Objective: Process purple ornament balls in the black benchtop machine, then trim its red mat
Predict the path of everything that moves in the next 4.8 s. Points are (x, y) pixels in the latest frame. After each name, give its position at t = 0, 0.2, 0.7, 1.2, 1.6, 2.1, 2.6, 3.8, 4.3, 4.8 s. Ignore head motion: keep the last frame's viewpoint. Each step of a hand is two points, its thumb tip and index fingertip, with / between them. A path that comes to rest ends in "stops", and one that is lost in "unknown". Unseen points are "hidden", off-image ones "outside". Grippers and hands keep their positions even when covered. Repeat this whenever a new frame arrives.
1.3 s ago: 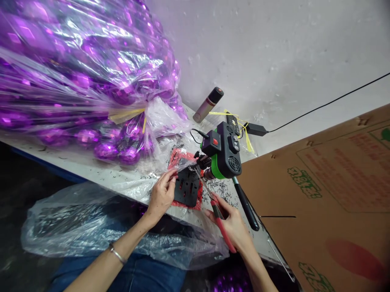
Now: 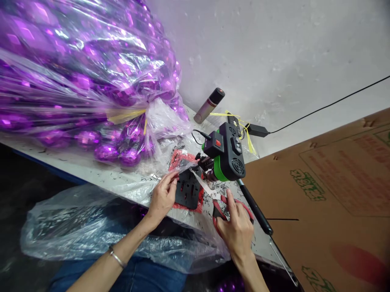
red-handled scissors: (221, 201) (215, 206) (218, 202) (215, 214) (213, 207) (219, 207) (219, 214) (217, 203) stops
left hand: (175, 180)/(179, 174) (175, 180)/(179, 174) (176, 181)/(180, 175) (177, 185)/(184, 178) (177, 185)/(184, 180) stops
right hand: (219, 208)/(224, 190) (209, 209)/(215, 192) (219, 212)/(223, 192) (204, 212)/(211, 196) (209, 211)/(215, 194) (213, 211)/(219, 193) (206, 214)/(210, 197) (211, 204)/(218, 186) (209, 202)/(217, 183) (207, 200)/(217, 181)

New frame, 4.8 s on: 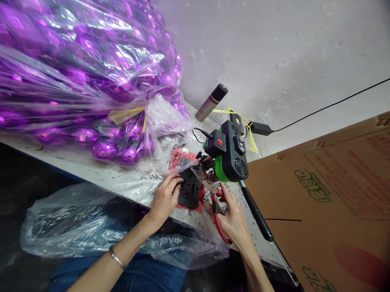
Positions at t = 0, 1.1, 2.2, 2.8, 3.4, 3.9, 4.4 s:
red-handled scissors: (216, 200) (218, 191) (217, 197) (212, 205) (213, 203) (214, 197) (212, 194)
right hand: (208, 200)/(218, 180) (218, 193)/(214, 184) (211, 203)/(209, 185) (201, 208)/(206, 187) (203, 206)/(205, 188) (209, 201)/(207, 187) (216, 199)/(212, 182)

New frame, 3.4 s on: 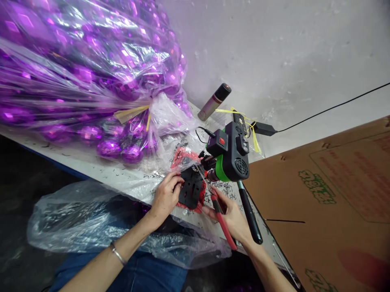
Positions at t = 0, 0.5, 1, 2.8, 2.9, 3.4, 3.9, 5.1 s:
red-handled scissors: (216, 203) (216, 196) (215, 194) hidden (217, 201) (217, 198) (214, 196) (209, 200)
right hand: (205, 206)/(207, 187) (212, 201)/(209, 186) (219, 199)/(214, 181) unknown

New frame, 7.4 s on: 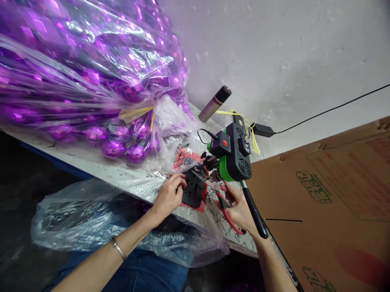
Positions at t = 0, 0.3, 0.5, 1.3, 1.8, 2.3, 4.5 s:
right hand: (218, 199)/(217, 183) (217, 195)/(216, 186) (207, 207)/(215, 186) (218, 203)/(219, 181) (226, 200)/(216, 180) (218, 201)/(216, 179) (218, 199)/(216, 184)

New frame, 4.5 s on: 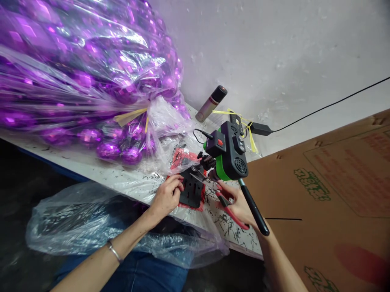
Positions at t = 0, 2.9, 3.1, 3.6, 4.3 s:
red-handled scissors: (220, 195) (224, 210) (221, 207) (218, 208) (217, 209)
left hand: (175, 187)/(182, 193) (187, 184)/(190, 180) (195, 181)/(198, 178) (198, 179)/(199, 180) (195, 181)/(191, 175)
right hand: (215, 200)/(213, 184) (215, 211)/(218, 206) (215, 211)/(220, 202) (218, 215)/(223, 201) (219, 220)/(226, 201)

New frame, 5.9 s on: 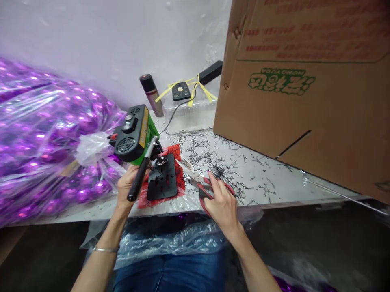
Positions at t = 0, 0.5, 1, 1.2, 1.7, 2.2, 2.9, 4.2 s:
red-handled scissors: (202, 182) (203, 184) (206, 186) (205, 187) (203, 185) (202, 183) (186, 202) (160, 202)
left hand: (146, 172)/(148, 172) (147, 168)/(147, 166) (152, 167)/(154, 169) (154, 168)/(153, 169) (155, 164)/(150, 172) (157, 164)/(152, 170) (138, 176)/(139, 173) (151, 189)/(152, 178)
right hand: (213, 195)/(208, 170) (212, 196)/(209, 171) (214, 193)/(210, 172) (215, 193)/(209, 173) (214, 193)/(208, 171) (214, 193)/(209, 170) (177, 213)/(170, 205) (160, 204)/(147, 209)

